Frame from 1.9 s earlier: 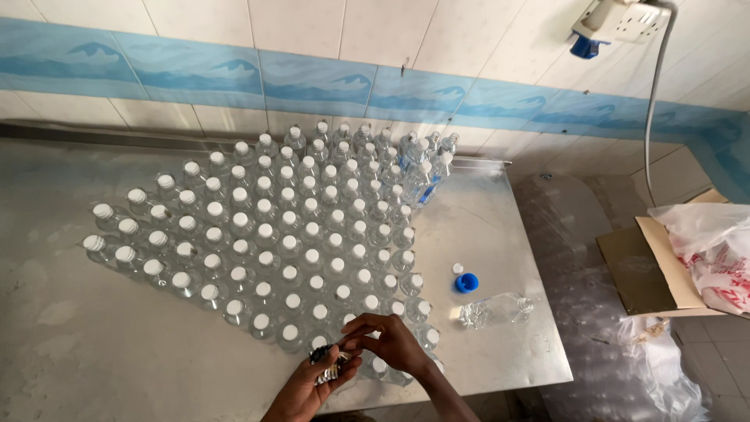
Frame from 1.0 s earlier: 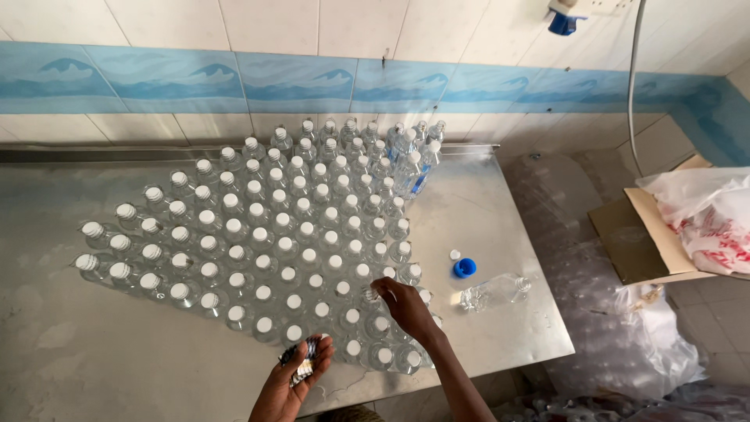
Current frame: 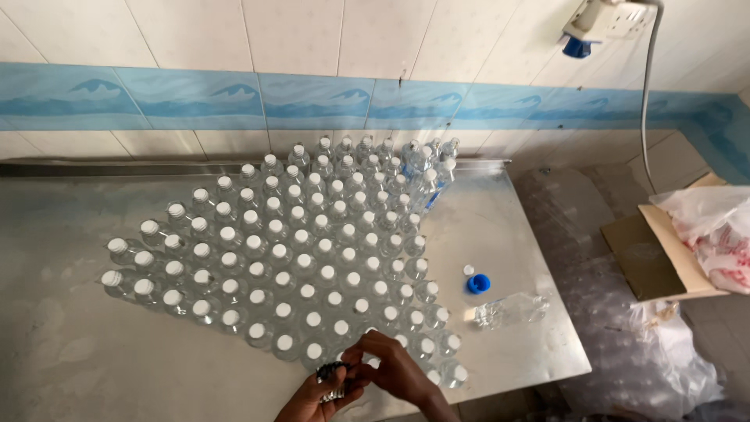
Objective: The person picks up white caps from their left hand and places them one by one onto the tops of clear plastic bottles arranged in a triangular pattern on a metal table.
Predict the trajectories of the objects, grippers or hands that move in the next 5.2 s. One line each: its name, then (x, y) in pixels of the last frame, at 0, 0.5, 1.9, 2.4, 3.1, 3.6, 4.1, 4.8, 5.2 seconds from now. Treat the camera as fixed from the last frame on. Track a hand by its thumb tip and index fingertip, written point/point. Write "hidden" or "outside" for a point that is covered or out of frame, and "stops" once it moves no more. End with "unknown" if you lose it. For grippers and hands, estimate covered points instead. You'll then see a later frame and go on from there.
bunch of clear printed cap seals: (332, 382) (298, 368) (295, 370) (312, 352) (303, 356) (310, 369) (298, 364) (312, 360) (311, 362)
clear plastic cap seal: hidden hidden hidden hidden (359, 285) (376, 259) stops
left hand: (341, 376)/(357, 368) (309, 360)/(325, 355) (301, 360)/(317, 355) (316, 345)/(334, 339) (313, 349)/(328, 341) (315, 360)/(330, 356) (306, 353)/(319, 349) (325, 352)/(338, 346) (317, 348)/(337, 349)
right hand: (353, 375)/(346, 365) (376, 294)/(374, 282) (375, 304)/(375, 286) (347, 333)/(348, 311) (363, 297)/(359, 288) (377, 269)/(373, 262) (371, 278)/(370, 259) (331, 351)/(329, 342) (338, 337)/(328, 322)

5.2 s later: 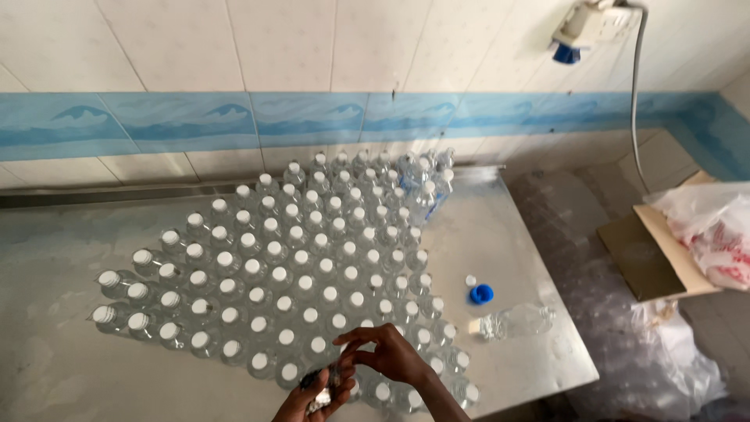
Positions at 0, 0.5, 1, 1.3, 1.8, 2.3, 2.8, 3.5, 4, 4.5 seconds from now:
bunch of clear printed cap seals: (319, 389) (312, 387) (314, 387) (316, 385) (312, 374) (316, 366) (308, 378) (296, 376) (304, 380) (301, 383)
clear plastic cap seal: (340, 365) (375, 241) (376, 255) stops
clear plastic cap seal: hidden hidden hidden hidden hidden (328, 344) (363, 225) (366, 221) (370, 234) (369, 234)
left hand: (325, 375)/(345, 373) (318, 376)/(334, 373) (316, 377)/(333, 372) (320, 373)/(338, 370) (317, 362)/(333, 354) (320, 351)/(341, 352) (312, 366)/(332, 359) (301, 363)/(316, 354) (304, 365)/(321, 357) (300, 366)/(319, 362)
right hand: (347, 364)/(336, 348) (376, 255)/(372, 240) (372, 265)/(374, 261) (369, 268)/(368, 253) (336, 348)/(319, 339) (332, 349)/(323, 340) (361, 231)/(361, 225) (363, 222)/(364, 215) (365, 241)/(364, 232) (360, 248)/(357, 225)

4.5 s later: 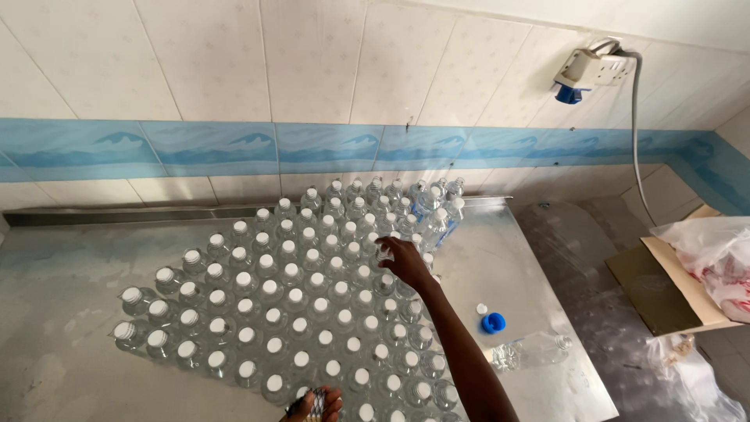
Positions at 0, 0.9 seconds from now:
right hand: (375, 269)/(373, 246) (359, 288)/(355, 277)

